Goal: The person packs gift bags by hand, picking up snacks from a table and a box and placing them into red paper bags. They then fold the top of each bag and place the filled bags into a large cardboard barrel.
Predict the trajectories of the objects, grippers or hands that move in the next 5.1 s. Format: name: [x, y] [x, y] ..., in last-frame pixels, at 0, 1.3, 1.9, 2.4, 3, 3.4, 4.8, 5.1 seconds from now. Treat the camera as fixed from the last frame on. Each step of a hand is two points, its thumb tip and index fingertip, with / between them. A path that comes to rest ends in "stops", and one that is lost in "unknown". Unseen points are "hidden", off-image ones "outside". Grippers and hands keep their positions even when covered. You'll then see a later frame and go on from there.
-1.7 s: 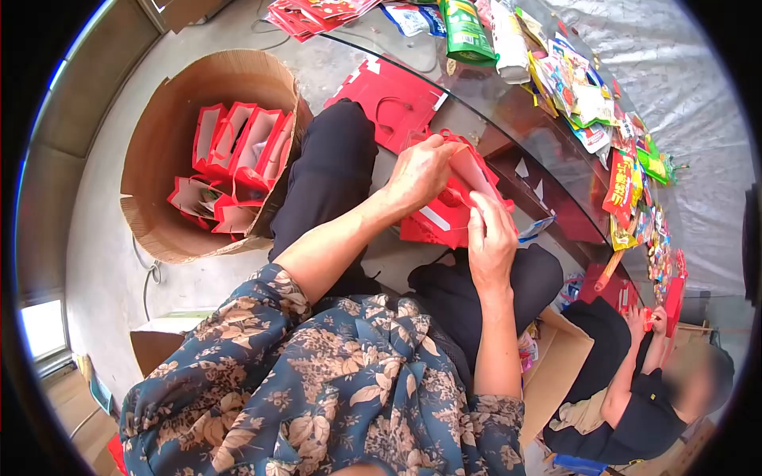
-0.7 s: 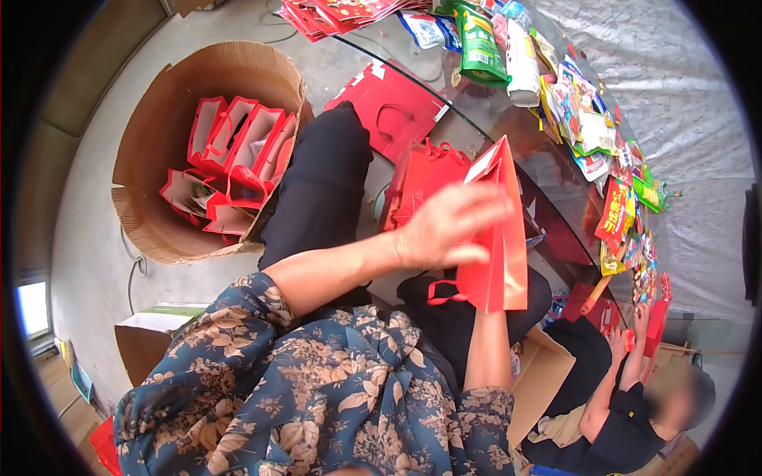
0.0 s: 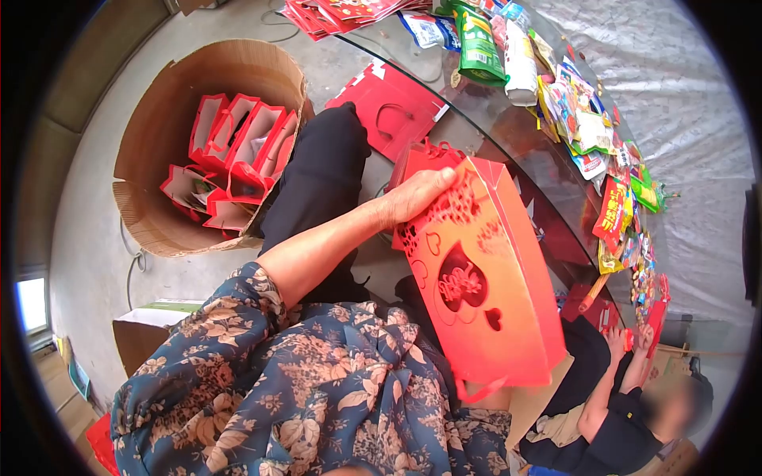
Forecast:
red paper gift bag with foil hearts: [482, 274] [525, 238] [483, 215] [486, 205] [492, 218] [492, 214] stops
left hand: [454, 172]/[465, 193] [465, 156]/[477, 176] [490, 222]/[500, 183] [485, 219]/[497, 200] [504, 209]/[498, 195] [504, 199]/[494, 189] [497, 180]/[506, 169] [498, 181]/[506, 174]
right hand: [513, 285]/[505, 256] [595, 289]/[595, 274] [518, 225]/[512, 219] [514, 212]/[504, 204] [509, 210]/[509, 189] [507, 217]/[509, 194] [515, 218]/[510, 200] [519, 214]/[510, 198]

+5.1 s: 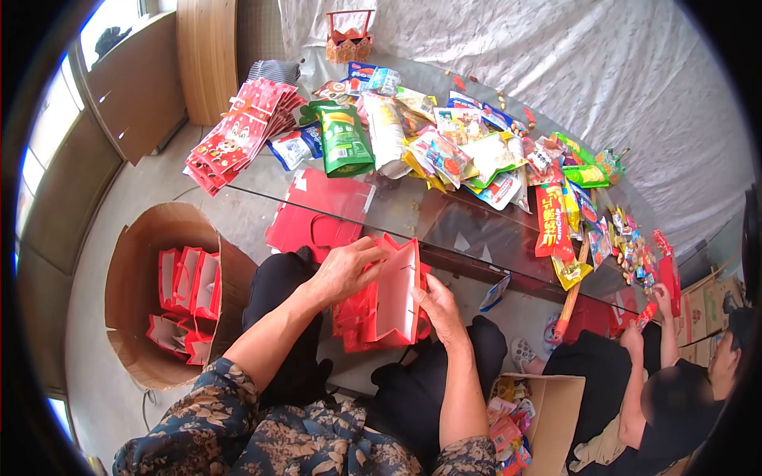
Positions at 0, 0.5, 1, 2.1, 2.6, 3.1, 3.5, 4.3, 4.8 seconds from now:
red paper gift bag with foil hearts: [391, 295] [388, 295] [389, 295] [379, 293] [376, 294] [379, 297] [375, 301] [379, 296] [381, 298]
yellow snack packet: [493, 155] [493, 155] [493, 155] [493, 155] [473, 154] [490, 206] [420, 286] hidden hidden
small white printed snack packet: [442, 157] [442, 157] [442, 157] [442, 157] [442, 157] [442, 157] [442, 157] [480, 152] [457, 164]
right hand: [414, 288]/[410, 273] [410, 287]/[407, 271] [411, 285]/[408, 269] [435, 195]/[433, 171] [478, 161]/[484, 163] [504, 185]/[501, 179] [424, 272]/[414, 264] [486, 163]/[480, 176] [505, 184]/[501, 182]

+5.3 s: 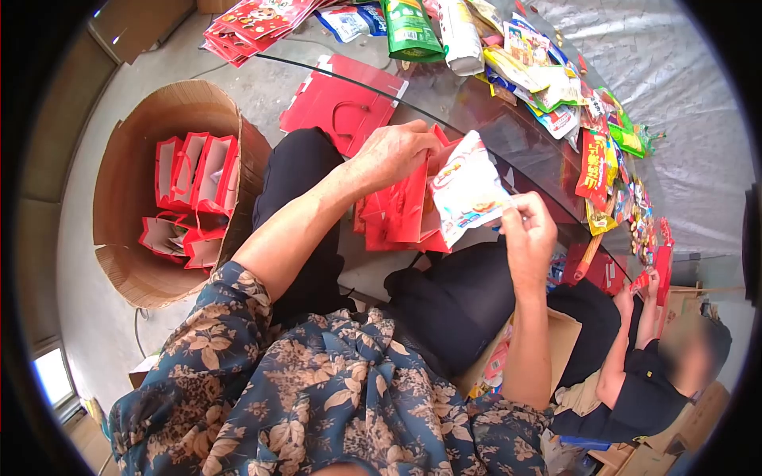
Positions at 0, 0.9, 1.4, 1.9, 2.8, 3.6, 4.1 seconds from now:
red paper gift bag with foil hearts: [420, 200] [430, 196] [435, 192] [431, 190] [428, 193] [424, 210] [421, 208]
long white yam chip bag: [460, 36] [460, 36] [460, 36] [457, 19] [508, 165] [486, 193] [473, 191]
right hand: [505, 204]/[507, 211] [477, 173]/[477, 167] [484, 90]/[490, 72] [446, 45]/[487, 43] [561, 217]/[553, 197] [555, 228]/[542, 214] [476, 252]/[511, 223]

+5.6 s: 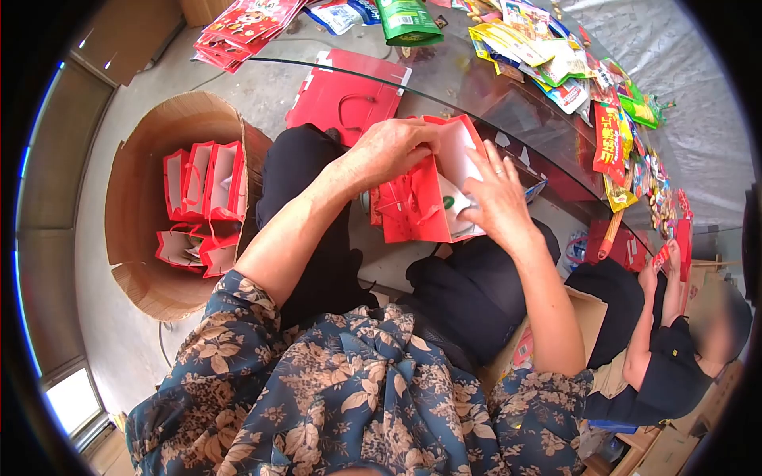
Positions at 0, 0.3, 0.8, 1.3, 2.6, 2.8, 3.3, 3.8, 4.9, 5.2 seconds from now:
red paper gift bag with foil hearts: [438, 184] [439, 186] [439, 179] [446, 183] [448, 188] [450, 189] [452, 189] [445, 197] [443, 197] [466, 203]
long white yam chip bag: [456, 207] [456, 208] [459, 212] [453, 200] [433, 208] [437, 209] [438, 209] [436, 211] [431, 210] [455, 220]
small yellow wrapped snack: hidden hidden hidden [510, 71] [510, 71] [510, 71] [509, 78] [486, 162] hidden hidden
left hand: [427, 152]/[428, 149] [427, 151]/[430, 147] [422, 146]/[428, 138] [414, 128]/[425, 123] [433, 150]/[444, 128] [439, 155]/[446, 134] [444, 156]/[445, 136] [444, 155]/[444, 139] [434, 151]/[429, 148] [462, 175]/[462, 156]
right hand: [465, 215]/[471, 194] [470, 208]/[473, 198] [462, 205]/[459, 193] [540, 182]/[542, 170] [521, 133]/[519, 119] [512, 93]/[516, 75] [498, 77]/[509, 67] [475, 170]/[486, 146] [509, 169]/[488, 173] [529, 182]/[509, 174]

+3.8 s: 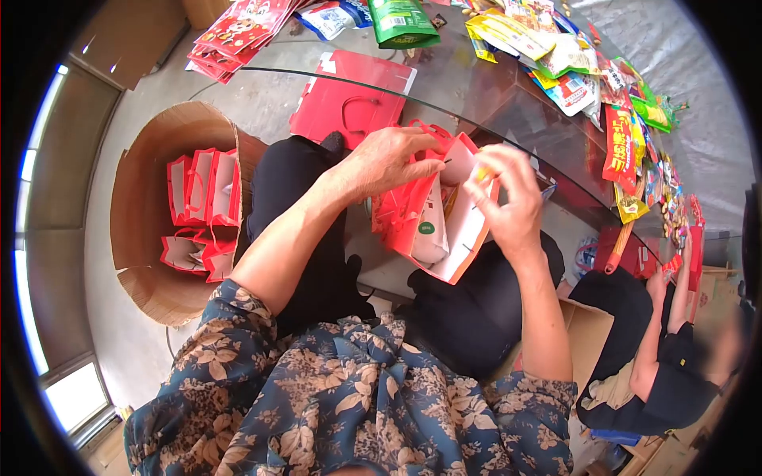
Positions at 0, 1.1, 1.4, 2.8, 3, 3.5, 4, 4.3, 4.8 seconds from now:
red paper gift bag with foil hearts: [441, 212] [448, 219] [477, 236] [137, 226] [124, 224] [137, 213] [149, 200] stops
long white yam chip bag: [430, 226] [427, 223] [448, 238] hidden hidden hidden hidden hidden hidden
left hand: [439, 167]/[440, 149] [429, 163]/[426, 158] [453, 193]/[457, 170] unknown
right hand: [471, 184]/[483, 158] [511, 180]/[488, 183] [530, 196]/[509, 187] [529, 182]/[519, 171] [527, 182]/[518, 171] [512, 180]/[503, 172] [497, 181]/[489, 176] [493, 182]/[484, 178] [488, 184]/[480, 181]

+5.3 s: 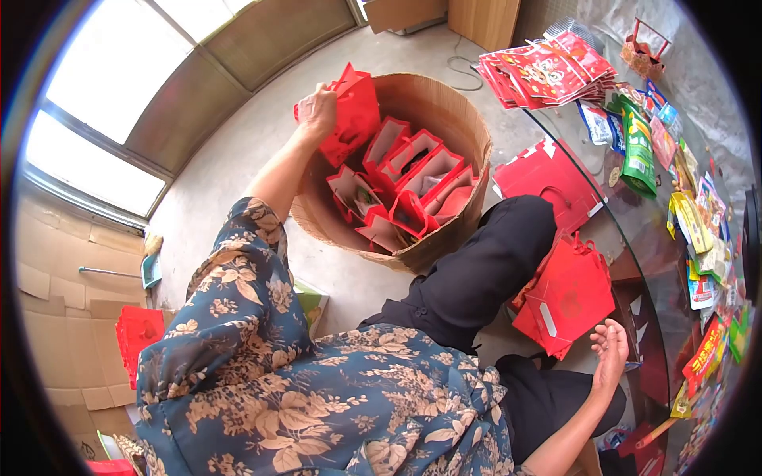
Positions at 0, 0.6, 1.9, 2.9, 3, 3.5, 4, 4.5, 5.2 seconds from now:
red paper gift bag with foil hearts: [346, 115] [348, 109] [335, 140] [386, 137] stops
flat red gift bag with black heart: [564, 295] [564, 295] [564, 295] [564, 295] [564, 295] [565, 294] [563, 300] [560, 298] [589, 299]
left hand: [329, 103]/[328, 104] [331, 84]/[333, 84] [330, 157]/[336, 150] [563, 156]/[570, 158] [603, 220]/[606, 221] [539, 284]/[540, 262] [538, 293]/[537, 277] [539, 291]/[538, 278] [565, 260]/[554, 267]
right hand: [613, 326]/[608, 321] [591, 332]/[588, 326] [572, 364]/[572, 360] [590, 335]/[590, 329] [590, 334]/[590, 328] [580, 327]/[577, 325] [580, 330]/[580, 326] [572, 327]/[577, 326] [586, 331]/[591, 321]

